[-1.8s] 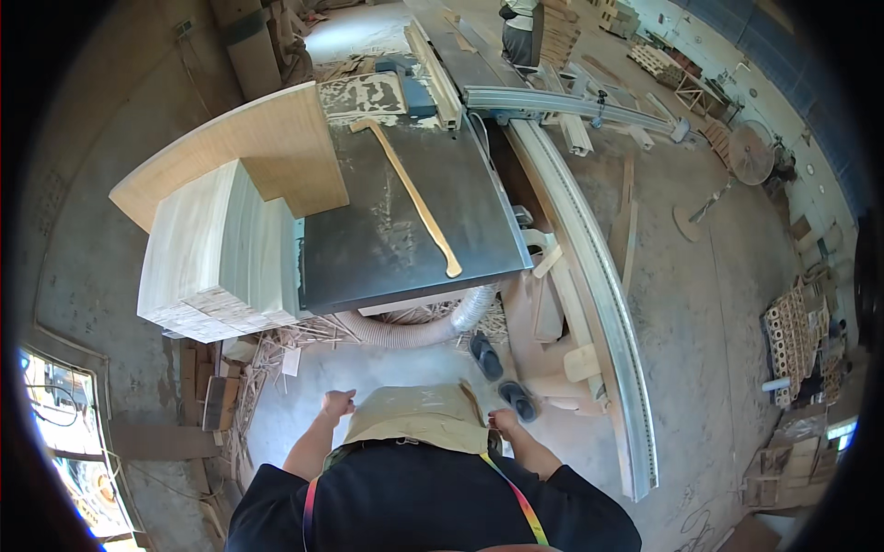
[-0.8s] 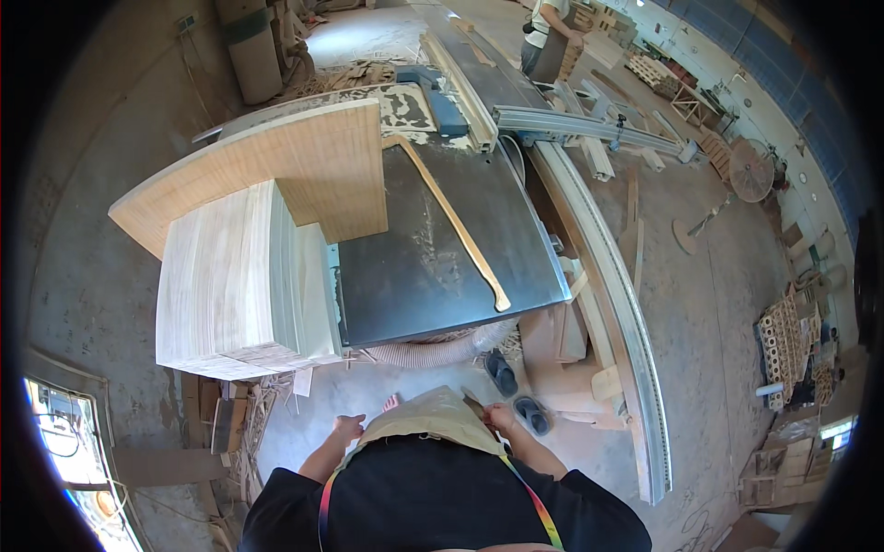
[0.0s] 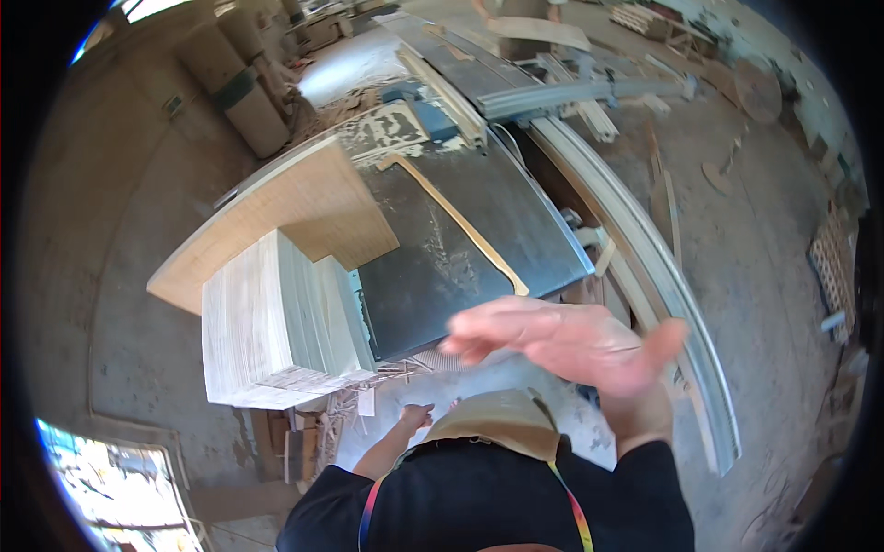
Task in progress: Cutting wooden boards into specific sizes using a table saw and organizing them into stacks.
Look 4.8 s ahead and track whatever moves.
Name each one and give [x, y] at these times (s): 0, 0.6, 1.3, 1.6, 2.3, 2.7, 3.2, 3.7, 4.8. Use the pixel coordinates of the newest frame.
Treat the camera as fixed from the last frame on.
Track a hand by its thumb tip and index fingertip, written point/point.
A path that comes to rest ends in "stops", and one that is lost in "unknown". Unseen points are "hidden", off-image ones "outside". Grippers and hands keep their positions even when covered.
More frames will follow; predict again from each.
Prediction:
left hand: [429, 407]/[426, 417] [433, 431]/[424, 436] [471, 374]/[464, 381] [537, 361]/[528, 367] [479, 367]/[470, 372] [454, 387]/[446, 394] [458, 383]/[453, 391] [433, 412]/[430, 421] [442, 415]/[438, 425]
right hand: [686, 322]/[473, 335] [644, 474]/[484, 458] [589, 440]/[587, 450] [556, 531]/[547, 531] [607, 443]/[604, 444] [580, 421]/[574, 428] [564, 459]/[560, 464] [569, 430]/[565, 433] [564, 432]/[562, 435]

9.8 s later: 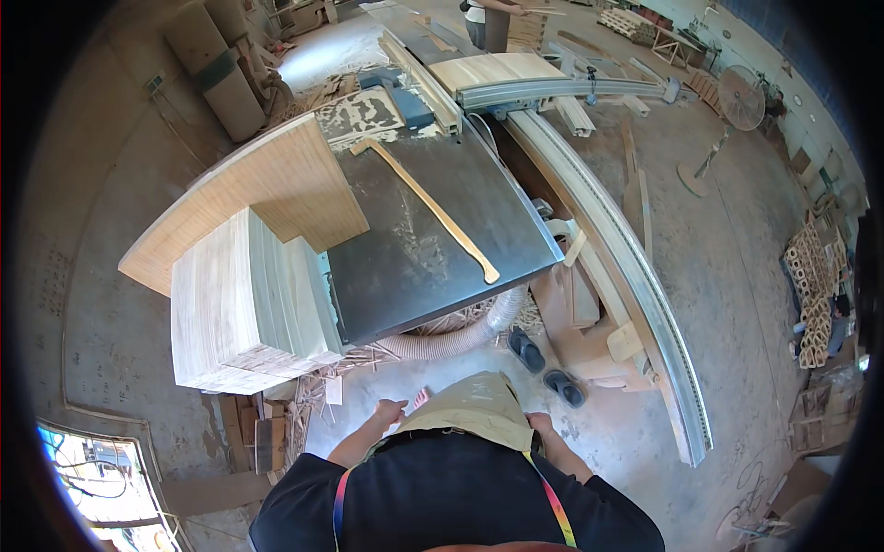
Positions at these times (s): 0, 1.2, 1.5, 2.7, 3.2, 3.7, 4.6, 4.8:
left hand: [407, 402]/[402, 413] [410, 401]/[406, 414] [409, 400]/[405, 413] [402, 399]/[399, 410] [410, 389]/[405, 399] [415, 383]/[409, 393] [408, 392]/[405, 403] [409, 403]/[404, 416]
right hand: [523, 415]/[524, 419] [526, 414]/[525, 417] [523, 414]/[522, 416] [514, 411]/[517, 417] [520, 390]/[522, 405] [524, 396]/[525, 411] [518, 404]/[517, 413] [525, 406]/[525, 413]

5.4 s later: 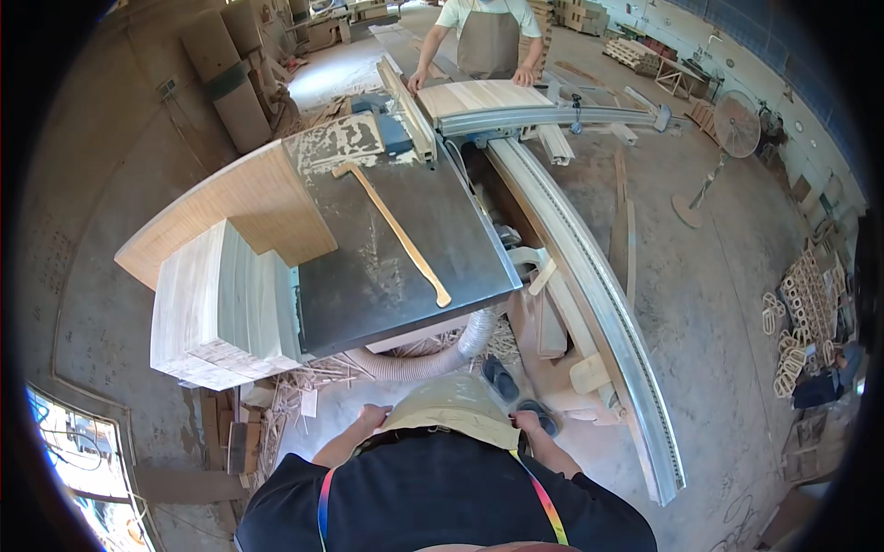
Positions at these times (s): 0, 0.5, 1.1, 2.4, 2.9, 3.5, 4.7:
left hand: [393, 405]/[387, 418] [396, 405]/[389, 418] [368, 388]/[368, 398] [382, 386]/[379, 401] [388, 403]/[382, 418] [382, 398]/[382, 412] [381, 398]/[381, 412]
right hand: [511, 414]/[507, 418] [516, 382]/[511, 386] [423, 264]/[429, 257] [433, 272]/[439, 264] stops

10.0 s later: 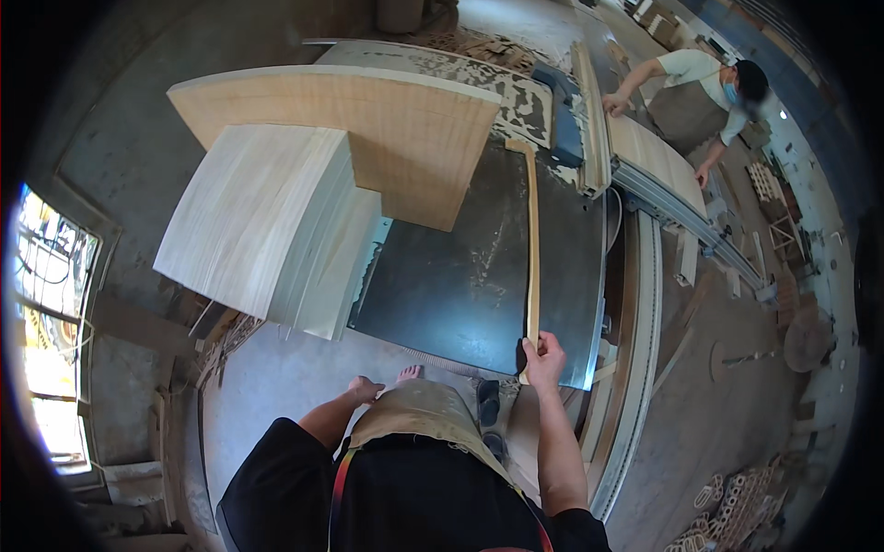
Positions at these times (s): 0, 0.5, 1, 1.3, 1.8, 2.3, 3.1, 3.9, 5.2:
long wooden push stick with hooked end: [535, 255] [533, 252] [544, 265] [551, 266] [553, 263] [554, 257] [547, 265] [551, 266] [591, 353]
left hand: [383, 385]/[375, 398] [382, 381]/[374, 392] [408, 392]/[400, 401] [427, 378]/[422, 379] [463, 316]/[451, 300] [464, 307]/[455, 293] [463, 307]/[450, 295] unknown
right hand: [528, 342]/[535, 334] [524, 339]/[531, 333] [532, 347]/[538, 341] [536, 345]/[542, 340] [537, 346]/[544, 339] [538, 342]/[545, 335] [536, 341]/[543, 335] [537, 341]/[543, 335] [579, 442]/[593, 422]

